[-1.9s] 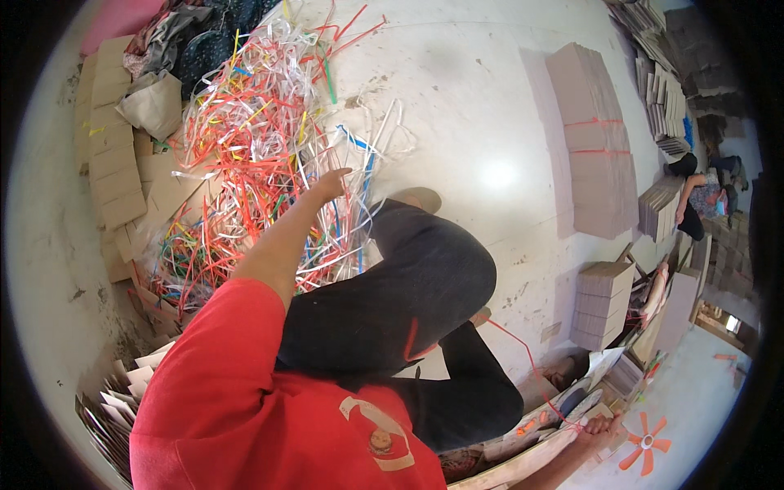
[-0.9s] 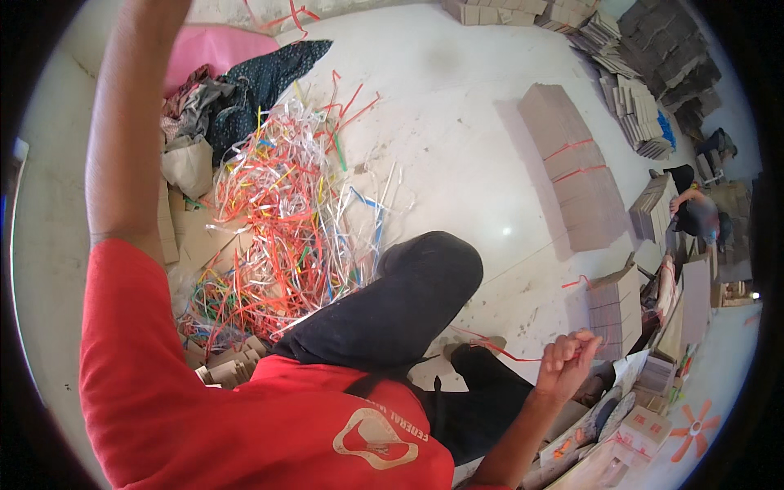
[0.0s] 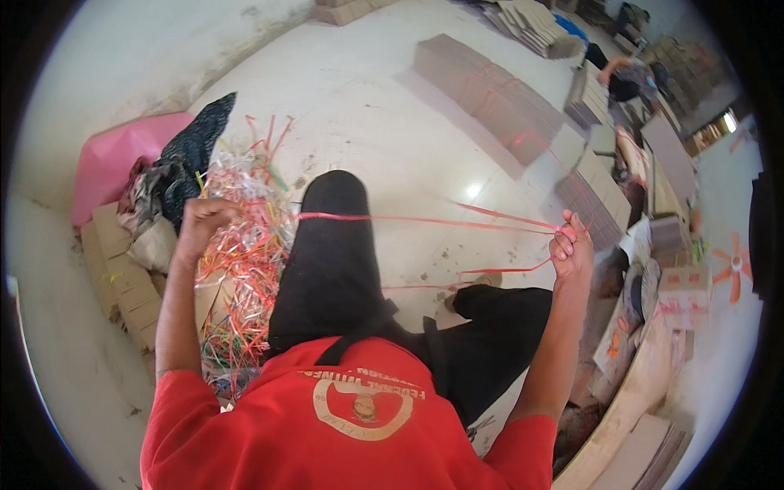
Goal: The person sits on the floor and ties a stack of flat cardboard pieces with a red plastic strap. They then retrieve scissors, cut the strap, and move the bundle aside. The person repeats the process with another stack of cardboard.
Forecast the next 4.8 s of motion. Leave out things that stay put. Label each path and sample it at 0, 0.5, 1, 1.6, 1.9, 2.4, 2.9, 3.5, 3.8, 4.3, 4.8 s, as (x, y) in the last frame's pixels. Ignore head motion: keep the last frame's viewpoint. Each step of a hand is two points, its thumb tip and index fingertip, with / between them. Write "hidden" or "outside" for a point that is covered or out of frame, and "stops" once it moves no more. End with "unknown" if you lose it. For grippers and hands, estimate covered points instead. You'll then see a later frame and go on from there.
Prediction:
red plastic strap: (521, 268) (515, 237) (400, 213) (420, 244) (408, 165) (437, 166) (405, 238) (436, 259) (427, 208) (422, 218) (462, 180)
red plastic strap: hidden hidden hidden hidden (250, 273) (206, 259) (99, 216) (332, 262) (388, 181) (411, 188) (468, 157)
left hand: (231, 213)/(235, 217) (327, 221)/(333, 184) (139, 244)/(148, 237) (251, 311)/(244, 296) (254, 281)/(252, 276) unknown
right hand: (575, 214)/(566, 213) (550, 195)/(539, 200) (441, 185)/(427, 197) (432, 168)/(409, 191) (428, 180)/(406, 201) (440, 179)/(413, 196) (449, 166)/(402, 173) (472, 213)/(455, 215) (418, 236)/(409, 251) (425, 241)/(419, 258) (617, 265)/(613, 266)

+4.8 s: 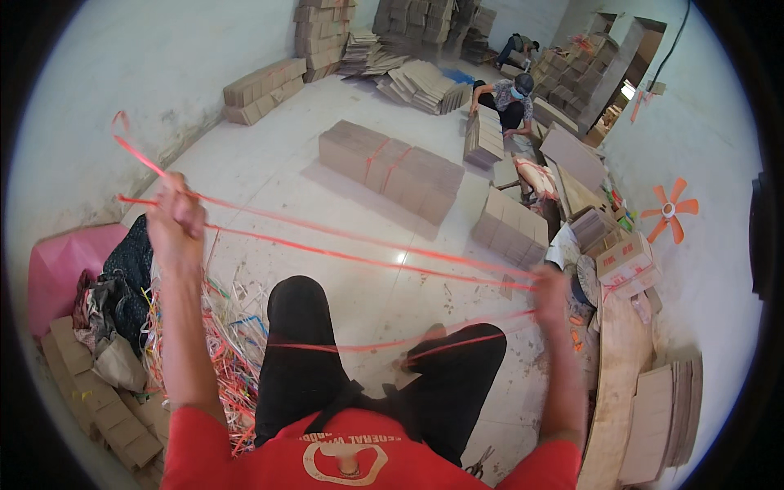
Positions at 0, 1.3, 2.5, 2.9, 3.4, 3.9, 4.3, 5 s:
red plastic strap: (380, 263) (391, 307) (385, 296) (470, 366) (403, 293) (384, 308) (389, 315) (423, 283)
red plastic strap: (380, 244) (385, 286) (390, 308) (401, 323) (411, 280) (387, 287) (387, 290) (429, 267)
left hand: (172, 179)/(182, 193) (338, 231)/(352, 238) (384, 268)/(387, 283) (276, 231)/(282, 242) (385, 278)/(396, 276) (363, 270)/(375, 271) (388, 288)/(393, 292) (261, 173)/(270, 183)
right hand: (541, 280)/(538, 283) (426, 333)/(418, 342) (388, 318)/(380, 305) (399, 311)/(395, 323) (405, 287)/(399, 299) (389, 301)/(392, 310) (389, 305)/(393, 310) (583, 341)/(585, 342)

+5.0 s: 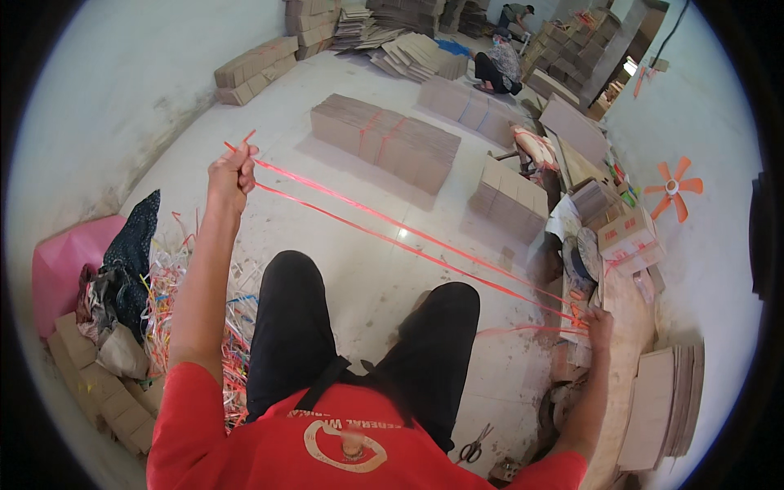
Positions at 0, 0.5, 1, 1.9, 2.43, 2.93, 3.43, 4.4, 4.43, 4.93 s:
red plastic strap: (416, 252) (394, 230) (373, 236) (370, 241) (379, 272) (379, 376) stops
red plastic strap: (416, 233) (389, 253) (365, 241) (380, 226) (380, 226) (390, 214) (378, 322) stops
left hand: (240, 144)/(250, 153) (261, 192)/(266, 197) (252, 214)/(255, 217) (288, 251)/(294, 232) (301, 269)/(305, 259) (296, 230)/(301, 224) (296, 316)/(302, 308) (510, 269)/(517, 278) (528, 289)/(535, 298) (600, 432)/(602, 457)
right hand: (583, 316)/(585, 317) (528, 311)/(538, 321) (461, 275)/(469, 290) (435, 285)/(435, 275) (445, 306)/(447, 301) (458, 278)/(459, 272) (430, 332)/(457, 322) (381, 451)/(364, 443) (385, 460)/(368, 451) outside

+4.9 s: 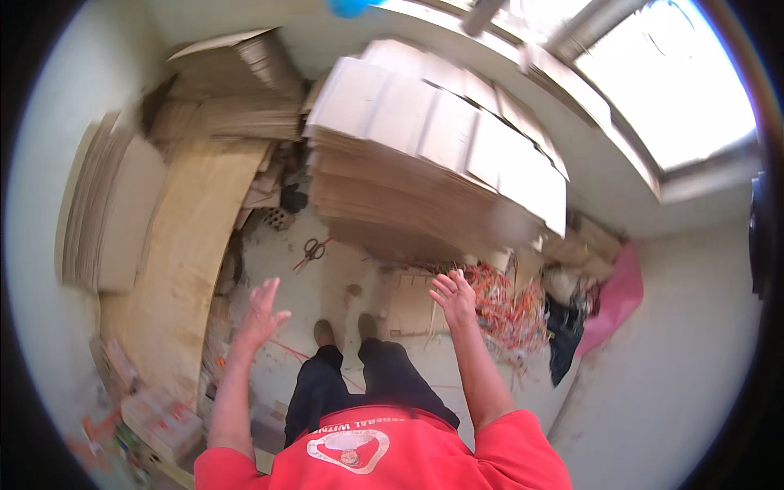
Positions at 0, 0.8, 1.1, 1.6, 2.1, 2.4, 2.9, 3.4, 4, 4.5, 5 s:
stack of flat cardboard pieces: (423, 159) (423, 159) (417, 168) (403, 166) (402, 163) (409, 158) (410, 142) (409, 140) (409, 145) (409, 136) (413, 181)
left hand: (287, 317)/(274, 281) (462, 138)/(474, 113) (450, 143)/(468, 128) (456, 139)/(473, 126) (471, 134)/(476, 118) (477, 126)/(478, 114) (473, 119)/(474, 110) (472, 114)/(471, 108) (474, 121)/(477, 113) (474, 116)/(471, 109) (478, 164)/(480, 146)
right hand: (460, 275)/(449, 275) (454, 269)/(435, 263) (448, 246)/(432, 237) (442, 230)/(433, 222) (437, 231)/(435, 223) (455, 224)/(451, 220) (453, 218)/(453, 213) (443, 222)/(445, 207) (454, 229)/(452, 214) (445, 207)/(447, 203) unknown

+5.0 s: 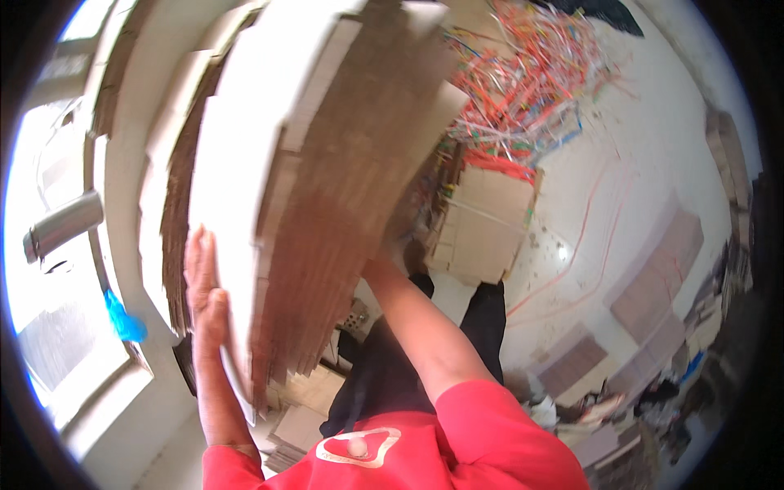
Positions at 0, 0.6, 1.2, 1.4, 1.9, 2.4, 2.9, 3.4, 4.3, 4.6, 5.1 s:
stack of flat cardboard pieces: (312, 196) (322, 192) (735, 293) hidden (721, 377) (644, 278) (610, 248) (596, 261) (603, 262) (610, 269) (604, 267)
left hand: (224, 293)/(208, 236) (242, 444)/(181, 365) unknown

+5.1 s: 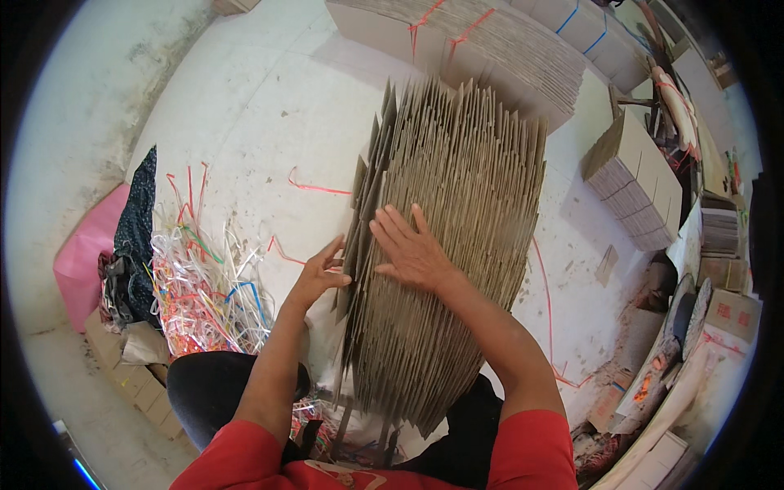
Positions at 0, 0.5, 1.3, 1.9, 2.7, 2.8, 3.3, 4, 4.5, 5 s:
left hand: (349, 283)/(339, 233) (341, 262)/(323, 227) (363, 255)/(360, 220) (370, 262)/(362, 224) (348, 248)/(341, 221) (338, 246)/(333, 223) (363, 272)/(359, 246) (373, 282)/(359, 243) (362, 268)/(343, 234) (348, 265)/(342, 243)

